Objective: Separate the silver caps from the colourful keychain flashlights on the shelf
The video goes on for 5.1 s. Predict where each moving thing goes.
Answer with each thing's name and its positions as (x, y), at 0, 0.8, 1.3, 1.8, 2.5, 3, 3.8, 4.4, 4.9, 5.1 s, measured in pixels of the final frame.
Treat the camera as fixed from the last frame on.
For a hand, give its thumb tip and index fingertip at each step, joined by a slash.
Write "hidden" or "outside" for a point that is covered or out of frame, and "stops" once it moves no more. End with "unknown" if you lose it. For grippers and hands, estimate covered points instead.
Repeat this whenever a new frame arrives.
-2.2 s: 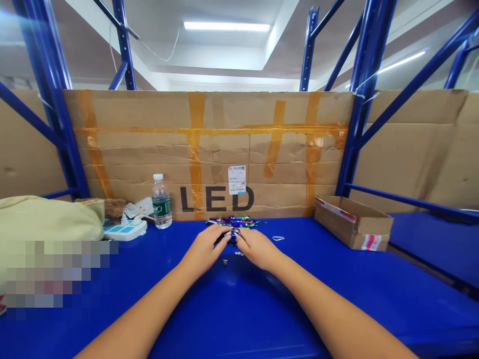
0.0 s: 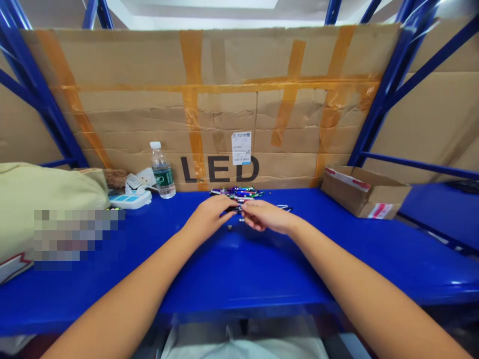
black keychain flashlight: (233, 209) (229, 210) (230, 207) (232, 209) (234, 212) (229, 212) (214, 216) hidden hidden hidden
left hand: (236, 212)/(241, 207) (238, 213)/(236, 206) (237, 211)/(234, 210) (237, 205)/(233, 221) (241, 210)/(235, 220) (232, 214)/(237, 212) (215, 211)/(220, 208) (228, 211)/(231, 210) (233, 199)/(235, 197) (230, 196)/(232, 195)
right hand: (239, 203)/(244, 216) (241, 208)/(244, 212) (241, 207)/(243, 212) (241, 208)/(243, 213) (247, 211)/(249, 216) (256, 211)/(259, 217) (232, 225)/(233, 226) (254, 201)/(251, 201) (247, 210)/(245, 208) (249, 207)/(246, 206)

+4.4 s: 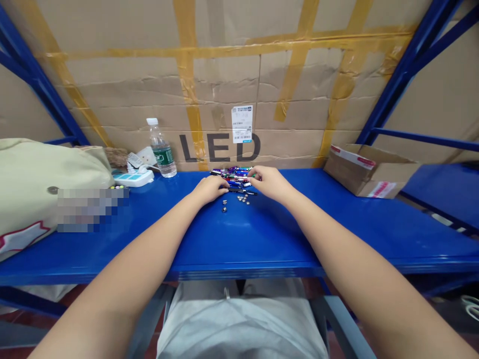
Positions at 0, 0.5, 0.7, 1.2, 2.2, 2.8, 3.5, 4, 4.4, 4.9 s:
black keychain flashlight: hidden (238, 178) (236, 177) (238, 180) (239, 193) (231, 188) (235, 183) (229, 189) (226, 186) (211, 195)
left hand: (227, 190)/(230, 189) (230, 177)/(232, 176) (227, 174)/(229, 173) (237, 181)/(241, 181) (244, 194)/(246, 194) (238, 191)/(241, 188) (239, 183)/(241, 183) (238, 191)/(235, 194) (229, 187)/(234, 184) (212, 196)/(214, 196)
right hand: (251, 180)/(248, 179) (245, 188)/(242, 186) (246, 185)/(244, 185) (241, 183)/(238, 183) (249, 171)/(247, 179) (284, 179)/(291, 185) (242, 183)/(249, 188) (251, 179)/(254, 185) (249, 184)/(249, 191) (235, 212)/(240, 217)

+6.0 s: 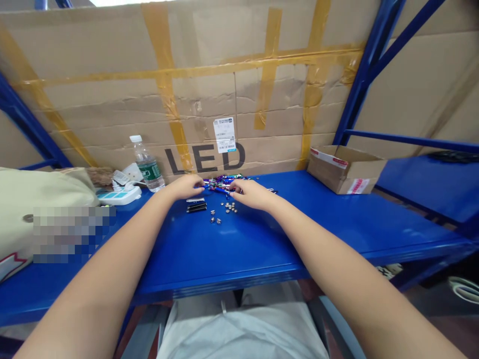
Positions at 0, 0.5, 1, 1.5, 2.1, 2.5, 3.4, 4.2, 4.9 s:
blue keychain flashlight: (207, 186) (216, 189) (216, 190) (216, 189) (216, 191) (219, 193) (217, 193) (211, 194) (210, 192)
left hand: (204, 189)/(204, 189) (213, 190)/(216, 191) (214, 187)/(208, 198) (214, 185)/(207, 199) (214, 185)/(205, 199) (217, 197)/(220, 197) (216, 199)/(220, 192) (215, 196)/(214, 192) (215, 195)/(216, 193)
right hand: (232, 192)/(229, 192) (221, 195)/(225, 198) (222, 194)/(228, 197) (224, 191)/(218, 186) (225, 195)/(220, 189) (227, 192)/(222, 186) (224, 196)/(223, 189) (229, 190)/(232, 196) (228, 198)/(228, 207)

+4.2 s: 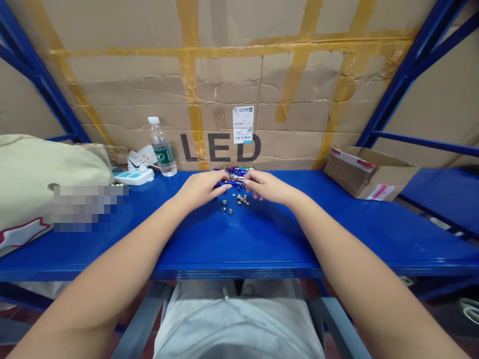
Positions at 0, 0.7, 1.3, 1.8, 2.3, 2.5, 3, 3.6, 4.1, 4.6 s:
blue keychain flashlight: (225, 183) (224, 181) (232, 183) (234, 183) (235, 183) (232, 183) (233, 183) (222, 192) (206, 200) (205, 201)
left hand: (229, 186)/(228, 181) (229, 184)/(230, 183) (232, 186)/(237, 180) (232, 185)/(237, 181) (232, 182)/(231, 191) (234, 184)/(231, 188) (233, 180)/(229, 197) (227, 196)/(228, 194) (204, 203)/(203, 200) (216, 184)/(215, 186)
right hand: (244, 181)/(246, 187) (242, 189)/(240, 198) (241, 183)/(246, 189) (243, 181)/(247, 186) (242, 180)/(246, 185) (242, 179)/(247, 185) (243, 178)/(247, 186) (245, 191)/(250, 199) (234, 204)/(236, 207) (244, 214)/(241, 214)

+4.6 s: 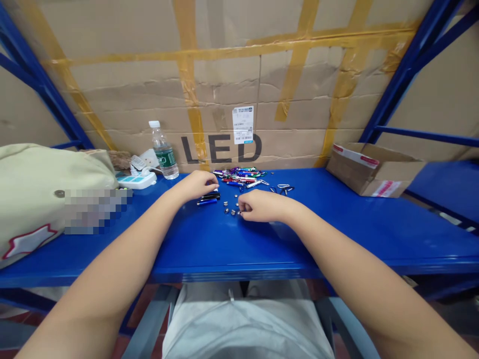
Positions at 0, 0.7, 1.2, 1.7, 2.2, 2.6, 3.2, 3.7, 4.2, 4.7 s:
left hand: (218, 185)/(217, 188) (232, 182)/(234, 179) (232, 180)/(236, 175) (231, 178)/(235, 180) (234, 179)/(230, 188) (234, 180)/(229, 187) (242, 190)/(241, 189) (236, 189)/(237, 188) (237, 187)/(241, 183) (238, 186)/(239, 190)
right hand: (247, 215)/(244, 215) (246, 181)/(246, 170) (241, 183)/(238, 185) (245, 177)/(248, 187) (243, 182)/(245, 191) (243, 183)/(246, 189) (254, 168)/(252, 181) (273, 177)/(281, 185) (243, 182)/(247, 190) (241, 183)/(247, 190)

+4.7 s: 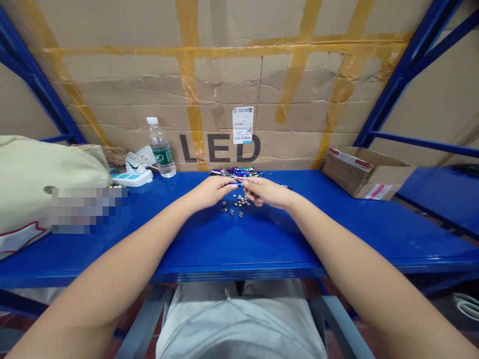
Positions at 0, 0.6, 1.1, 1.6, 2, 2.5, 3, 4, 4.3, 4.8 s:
blue keychain flashlight: (235, 184) (232, 185) (234, 190) (235, 191) (230, 198) (222, 190) (206, 187) hidden hidden hidden
left hand: (237, 186)/(238, 190) (240, 186)/(239, 189) (239, 188)/(235, 202) (242, 192)/(240, 196) (234, 204)/(236, 200) (229, 195)/(230, 191) (210, 187)/(214, 185) (229, 184)/(229, 182) (230, 182)/(229, 179) (221, 168)/(220, 169)
right hand: (240, 183)/(246, 190) (241, 185)/(247, 192) (242, 191)/(244, 198) (244, 192)/(247, 198) (248, 199)/(255, 205) (249, 198)/(253, 203) (243, 201)/(238, 202) (252, 185)/(246, 187) stops

